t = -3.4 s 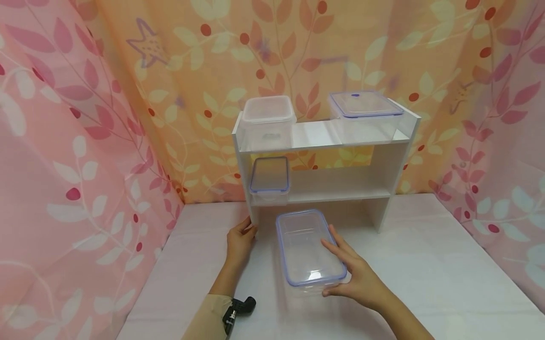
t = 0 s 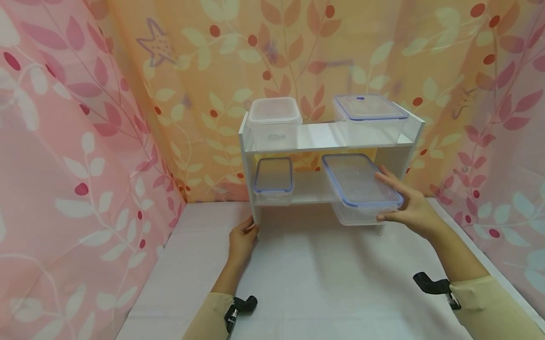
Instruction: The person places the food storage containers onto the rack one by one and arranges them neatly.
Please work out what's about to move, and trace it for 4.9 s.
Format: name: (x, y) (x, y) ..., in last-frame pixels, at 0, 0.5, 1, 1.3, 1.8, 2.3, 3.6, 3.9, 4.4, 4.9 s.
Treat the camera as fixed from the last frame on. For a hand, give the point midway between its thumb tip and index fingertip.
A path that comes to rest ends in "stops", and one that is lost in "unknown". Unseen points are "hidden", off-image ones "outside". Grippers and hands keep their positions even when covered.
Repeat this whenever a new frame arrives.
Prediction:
large shallow clear container with blue-rimmed lid: (360, 188) (358, 182) (357, 177) stops
right hand: (377, 196) (375, 189) (371, 182) (369, 178) (369, 175) (369, 177) (371, 178) (372, 178) (374, 182) (377, 186)

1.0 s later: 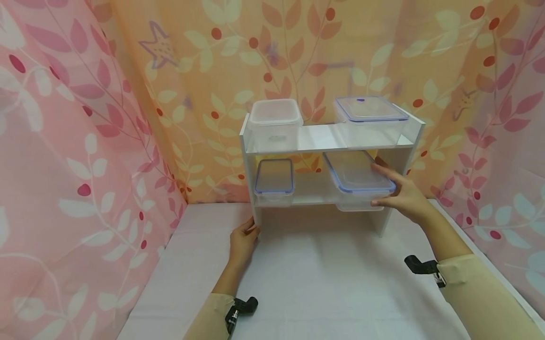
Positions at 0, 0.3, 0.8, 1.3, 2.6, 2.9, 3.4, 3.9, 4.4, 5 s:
right hand: (372, 183) (370, 179) (370, 176) (369, 178) (372, 179) (372, 180) (374, 183) (378, 187) (383, 193) (386, 202)

